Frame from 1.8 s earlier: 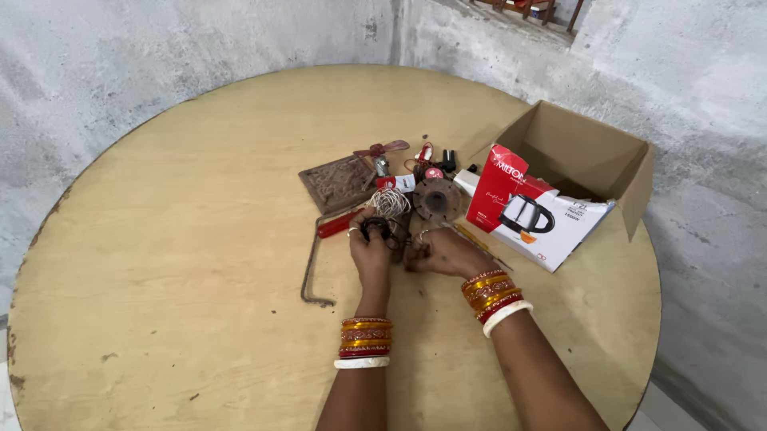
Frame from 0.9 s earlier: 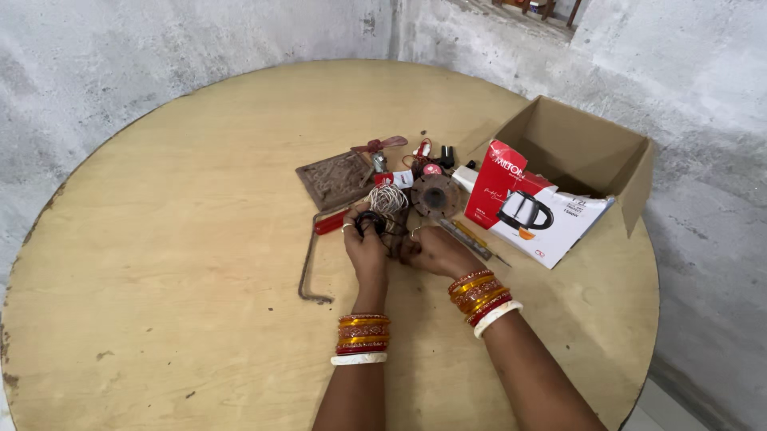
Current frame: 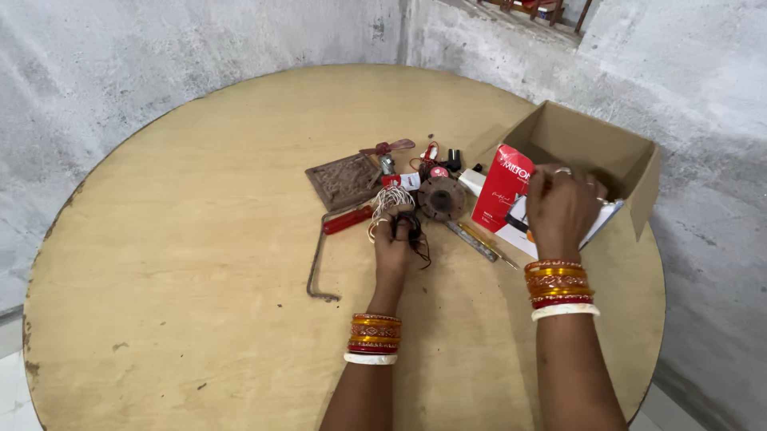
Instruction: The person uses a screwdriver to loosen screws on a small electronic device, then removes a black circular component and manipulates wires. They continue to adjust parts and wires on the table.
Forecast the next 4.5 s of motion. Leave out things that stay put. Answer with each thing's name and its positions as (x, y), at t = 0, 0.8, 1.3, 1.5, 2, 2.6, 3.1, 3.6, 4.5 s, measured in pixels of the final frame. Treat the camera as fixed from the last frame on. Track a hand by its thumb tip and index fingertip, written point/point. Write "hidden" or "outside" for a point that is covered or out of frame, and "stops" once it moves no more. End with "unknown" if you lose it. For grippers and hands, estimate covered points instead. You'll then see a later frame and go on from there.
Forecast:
thin black wire: (410, 232) (400, 228) (428, 246) (442, 250) (431, 247) (407, 248) (430, 229) (434, 230) (411, 234)
left hand: (405, 217)/(410, 209) (396, 220)/(394, 205) (416, 217)/(421, 219) (426, 232)/(429, 233) (371, 207)/(378, 194) (359, 211)/(361, 206) (402, 217)/(409, 217) (386, 216)/(394, 224) (403, 216)/(398, 187)
right hand: (537, 171)/(539, 174) (412, 227)/(410, 222) (465, 196)/(463, 195) (484, 191)/(474, 194) (482, 195)/(474, 208) (420, 256)/(414, 224) (443, 220)/(434, 211) (481, 211)/(483, 204) (421, 231)/(418, 221)

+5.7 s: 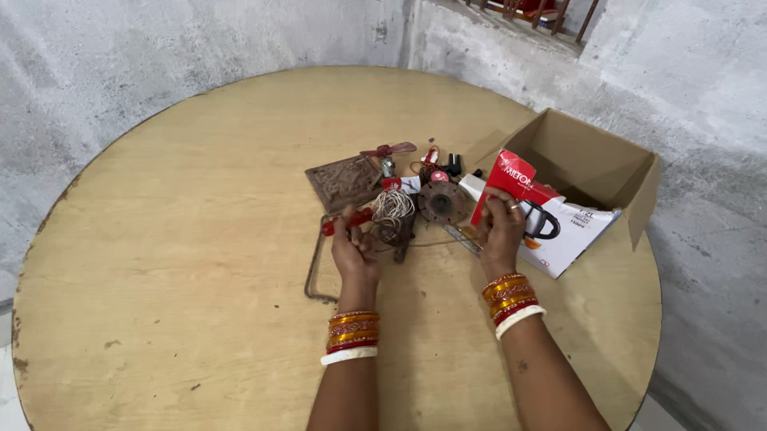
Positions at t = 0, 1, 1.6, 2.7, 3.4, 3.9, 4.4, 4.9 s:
thin black wire: (422, 244) (438, 246) (439, 258) (423, 257) (412, 252) (434, 265) (412, 252) (434, 246)
left hand: (338, 216)/(352, 203) (366, 210)/(381, 210) (421, 227)/(416, 220) (371, 215)/(372, 211) (365, 214)/(357, 207) (415, 224)/(414, 212) (352, 213)/(363, 211) (413, 220)/(405, 202)
right hand: (490, 201)/(487, 195) (460, 204)/(451, 205) (436, 215)/(431, 207) (424, 230)/(418, 222) (429, 227)/(418, 230) (434, 224)/(425, 222) (424, 247)/(423, 244) (432, 220)/(424, 220)

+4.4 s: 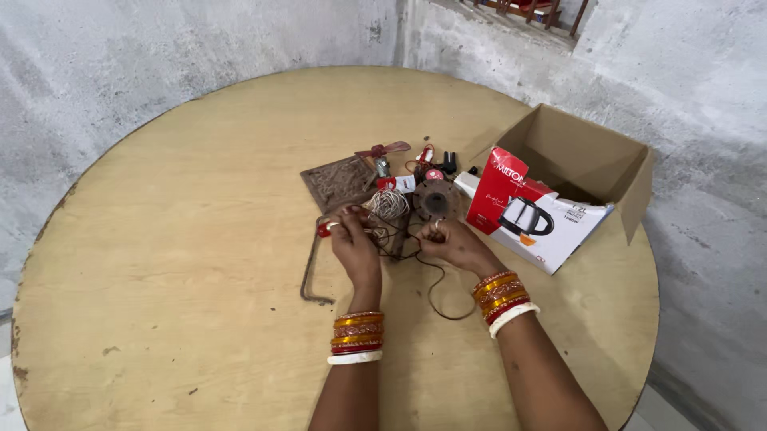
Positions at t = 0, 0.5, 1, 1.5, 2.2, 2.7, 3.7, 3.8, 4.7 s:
thin black wire: (409, 253) (430, 246) (417, 250) (421, 233) (415, 244) stops
left hand: (348, 214)/(359, 213) (408, 220)/(400, 203) (379, 213)/(386, 223) (319, 215)/(319, 208) (391, 217)/(398, 215) (393, 220)/(371, 204) (396, 218)/(395, 219) (397, 219)/(400, 220) (406, 220)/(414, 223)
right hand: (420, 247)/(419, 244) (428, 220)/(420, 220) (414, 234)/(411, 230) (426, 219)/(424, 217) (441, 201)/(434, 189) (445, 205)/(434, 194) (442, 214)/(430, 204) (447, 209)/(442, 200) (444, 201)/(450, 203)

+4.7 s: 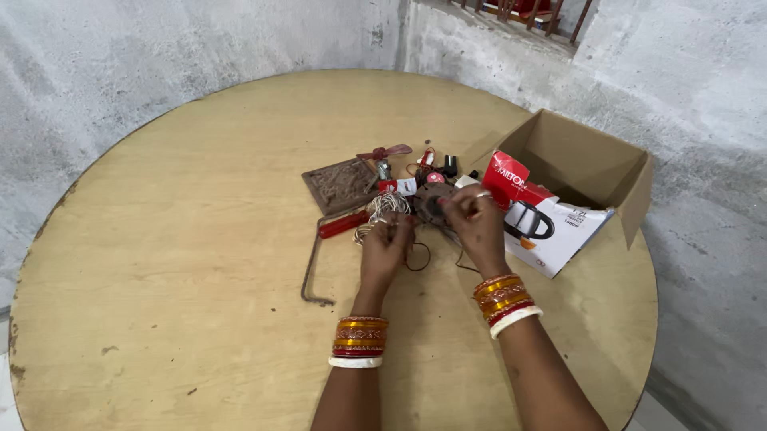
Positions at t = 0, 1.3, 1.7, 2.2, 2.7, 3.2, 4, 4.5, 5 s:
thin black wire: (419, 248) (438, 219) (424, 227) (423, 230) (413, 240) (431, 245) (435, 246) (424, 239) (425, 238)
left hand: (408, 219)/(415, 223) (445, 250)/(411, 193) (405, 216)/(396, 198) (425, 224)/(410, 197) (380, 206)/(381, 206) (420, 226)/(411, 200) (400, 218)/(403, 208) (329, 209)/(341, 214) (393, 214)/(381, 199)
right hand: (445, 200)/(452, 202) (475, 192)/(477, 182) (436, 205)/(449, 174) (445, 206)/(440, 187) (422, 234)/(417, 223) (465, 195)/(451, 201) (462, 197)/(448, 186) (457, 207)/(449, 195) (481, 185)/(475, 182)

